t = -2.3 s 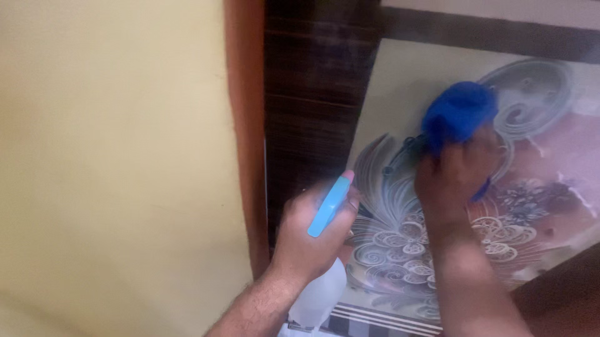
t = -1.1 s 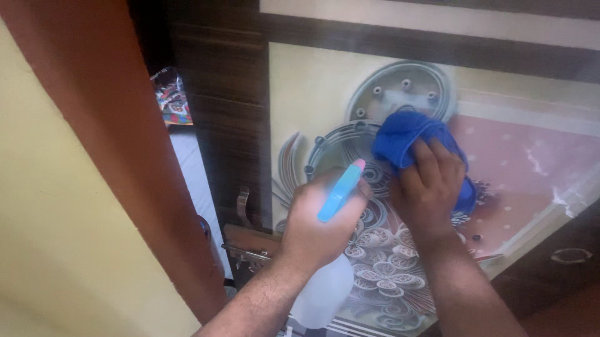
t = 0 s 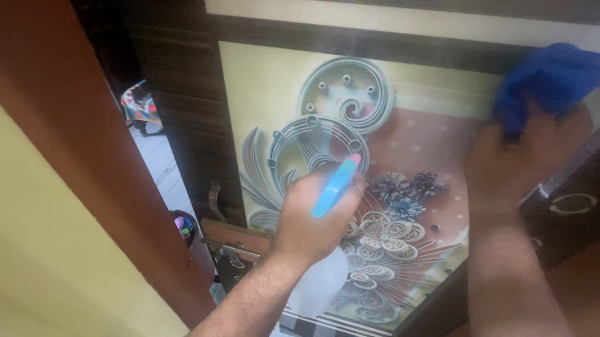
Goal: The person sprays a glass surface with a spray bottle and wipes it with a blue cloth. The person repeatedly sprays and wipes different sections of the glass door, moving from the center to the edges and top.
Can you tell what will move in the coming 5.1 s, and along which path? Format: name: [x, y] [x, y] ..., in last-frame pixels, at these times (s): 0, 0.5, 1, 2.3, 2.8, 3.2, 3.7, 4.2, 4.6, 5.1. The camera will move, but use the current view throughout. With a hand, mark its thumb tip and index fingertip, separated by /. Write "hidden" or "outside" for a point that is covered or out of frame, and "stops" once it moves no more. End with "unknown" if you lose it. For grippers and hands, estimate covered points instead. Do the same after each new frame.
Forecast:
white spray bottle with blue head: [326, 242] [311, 232] [293, 231] [367, 237] [378, 244] [377, 244] [377, 246] [386, 246] [393, 243] [396, 245]
blue cloth: [544, 84] [466, 100] [396, 129] outside [553, 97] [458, 125] [467, 152] [563, 121] outside [555, 112]
dark wooden door with glossy floral panel: [330, 175] [325, 171] [317, 169] [325, 167] [327, 166] [329, 167] [326, 166] [324, 166] [322, 168] [327, 167]
left hand: [358, 184]/[358, 184] [347, 175]/[350, 171] [327, 178]/[325, 179] [402, 186]/[405, 181] [413, 197]/[407, 195] [416, 193]/[409, 187] [416, 196]/[409, 192] [426, 202]/[425, 198] [434, 197]/[433, 198] [436, 200]/[434, 200]
right hand: [509, 137]/[518, 103] [439, 131]/[448, 104] [372, 147]/[377, 124] [559, 135]/[586, 104] [508, 128]/[530, 103] [431, 146]/[441, 123] [440, 170]/[448, 152] [526, 150]/[541, 131] [591, 143]/[597, 122] [518, 140]/[532, 121]

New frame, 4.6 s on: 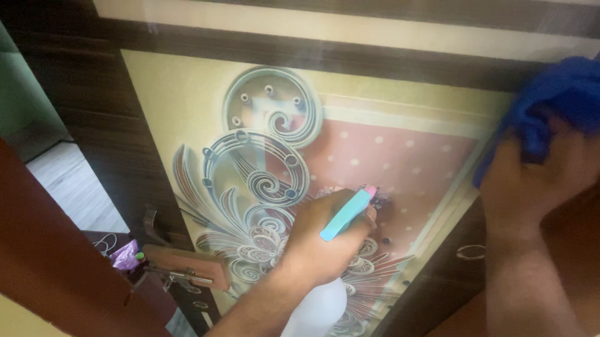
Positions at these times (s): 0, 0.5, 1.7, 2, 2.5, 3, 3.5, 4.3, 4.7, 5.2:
white spray bottle with blue head: [328, 271] [334, 272] [338, 270] [349, 269] [370, 282] [405, 289] [424, 293] [401, 271] [381, 265] [360, 261]
blue cloth: [553, 103] [487, 121] [455, 182] [523, 156] [450, 158] [457, 180] [596, 148] [500, 157] [464, 182] [524, 163]
left hand: [370, 217]/[370, 217] [373, 219]/[373, 218] [373, 223]/[375, 220] [382, 225]/[384, 226] [406, 228]/[400, 219] [440, 230]/[429, 225] [456, 234]/[448, 237] [445, 220]/[439, 217] [424, 218]/[418, 217] [393, 209]/[392, 214]
right hand: [524, 151]/[527, 129] [456, 149]/[466, 130] [430, 194]/[440, 181] [487, 183]/[496, 163] [424, 175]/[432, 158] [432, 204]/[445, 189] [546, 171]/[566, 158] [468, 175]/[483, 156] [431, 200]/[449, 181] [487, 185]/[503, 167]

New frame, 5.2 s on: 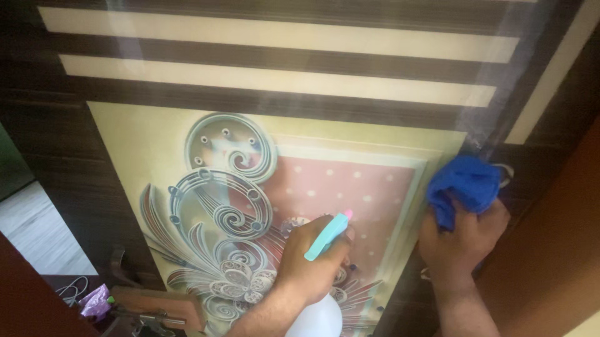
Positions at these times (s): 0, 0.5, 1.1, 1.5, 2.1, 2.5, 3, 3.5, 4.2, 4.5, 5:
white spray bottle with blue head: [321, 290] [308, 287] [286, 290] [274, 291] [255, 290] [248, 294] [257, 296] [258, 299] [257, 297] [264, 297] [273, 297]
blue cloth: [463, 186] [410, 174] [356, 201] [371, 199] [346, 174] [323, 192] [354, 203] [401, 173] [336, 191] [344, 205] [380, 177]
left hand: [348, 236]/[350, 241] [339, 236]/[342, 235] [317, 236]/[317, 237] [295, 239]/[297, 247] [282, 239]/[290, 234] [279, 235]/[282, 232] [283, 245]/[291, 237] [289, 241]/[291, 236] [280, 248]/[287, 244] [292, 244]/[294, 239] [301, 241]/[296, 244]
right hand: [436, 207]/[446, 191] [388, 189]/[395, 172] [339, 224]/[342, 202] [354, 213]/[360, 194] [325, 194]/[332, 172] [304, 213]/[308, 193] [339, 221]/[341, 199] [381, 191]/[386, 172] [320, 210]/[320, 191] [332, 228]/[329, 205] [361, 195]/[366, 180]

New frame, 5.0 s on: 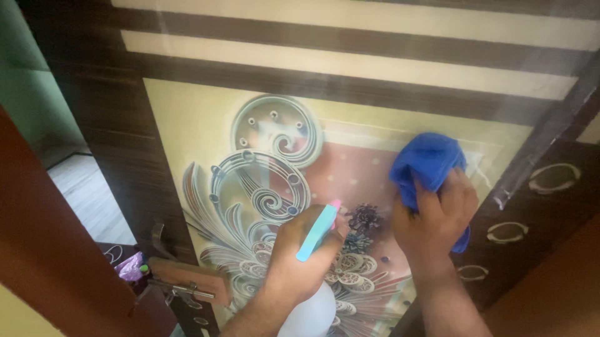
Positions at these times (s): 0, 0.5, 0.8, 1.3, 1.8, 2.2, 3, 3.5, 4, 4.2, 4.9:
white spray bottle with blue head: [312, 280] [317, 286] [330, 292] [344, 307] [316, 306] [278, 294] [227, 290] [208, 293] [181, 290] [175, 293] [167, 297]
blue cloth: [428, 168] [388, 184] [409, 187] [453, 160] [395, 181] [382, 189] [348, 172] [309, 187] [301, 189] [295, 190] [273, 217]
dark wooden door with glossy floral panel: [268, 201] [268, 202] [267, 202] [264, 200] [269, 200] [271, 201] [278, 202] [277, 204] [277, 204] [280, 204] [284, 207]
left hand: [342, 228]/[336, 231] [344, 232]/[343, 228] [357, 238]/[352, 241] [370, 253]/[367, 246] [341, 252]/[342, 245] [300, 243]/[303, 243] [256, 244]/[255, 238] [225, 248]/[227, 238] [189, 256]/[181, 238] [180, 253]/[173, 238] [174, 252]/[172, 243]
right hand: [405, 186]/[413, 171] [369, 208]/[374, 188] [387, 211]/[395, 190] [426, 183]/[440, 163] [377, 200]/[383, 178] [361, 203]/[371, 184] [332, 194]/[335, 169] [296, 209]/[297, 186] [289, 207]/[291, 190] [284, 208]/[284, 191] [260, 236]/[262, 221]

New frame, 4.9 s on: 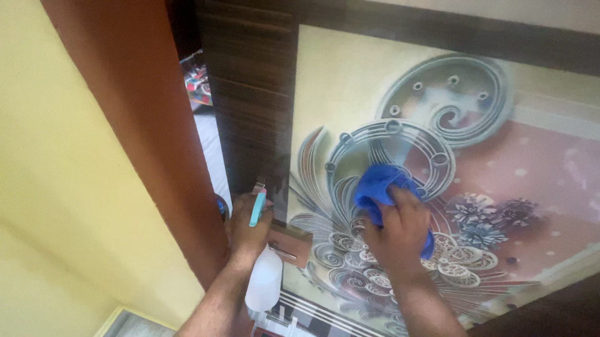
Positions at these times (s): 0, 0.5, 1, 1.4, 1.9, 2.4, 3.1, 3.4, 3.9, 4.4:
white spray bottle with blue head: [262, 253] [261, 253] [254, 251] [252, 250] [252, 250] [249, 250] [246, 251] [247, 249] [263, 249] [271, 249]
blue cloth: [388, 194] [360, 221] [322, 222] [327, 237] [315, 279] [278, 288] [273, 287] [289, 283] [333, 206] [347, 179]
left hand: [269, 212]/[266, 202] [266, 210]/[265, 203] [263, 211]/[263, 203] [263, 211]/[264, 204] [262, 210]/[262, 205] [260, 212]/[262, 206] [260, 212]/[262, 207] [260, 209]/[261, 203] [279, 210]/[284, 197] [292, 209]/[292, 211]
right hand: [368, 211]/[377, 196] [344, 236]/[345, 220] [311, 238]/[308, 230] [313, 254]/[309, 243] [298, 280]/[290, 267] [279, 286]/[278, 251] [262, 279]/[267, 249] [272, 277]/[265, 260] [327, 219]/[337, 201] [323, 192]/[338, 171]

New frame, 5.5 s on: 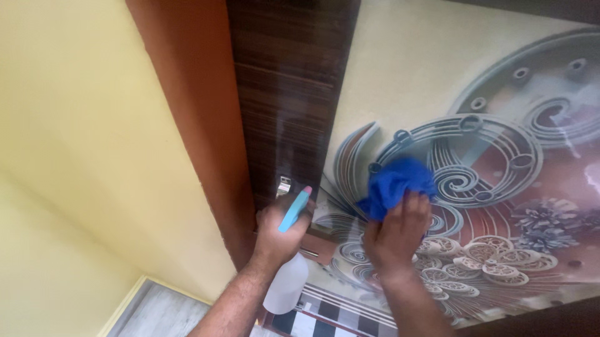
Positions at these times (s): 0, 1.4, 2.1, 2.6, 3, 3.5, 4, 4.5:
white spray bottle with blue head: [289, 254] [316, 270] [288, 267] [271, 262] [262, 262] [256, 259] [252, 256] [248, 261]
blue cloth: [398, 188] [427, 187] [397, 171] [331, 197] [332, 219] [335, 183] [299, 181] [293, 198]
left hand: [309, 211]/[312, 202] [330, 222]/[332, 212] [304, 226]/[307, 209] [292, 218]/[296, 216] [285, 220]/[288, 217] [275, 217]/[278, 209] [268, 220]/[271, 213] [265, 224]/[269, 217]
right hand: [379, 209]/[399, 186] [410, 213]/[423, 186] [377, 199]/[389, 168] [321, 219]/[320, 198] [322, 240]/[319, 223] [320, 202]/[326, 179] [284, 212]/[282, 185] [276, 229]/[277, 207]

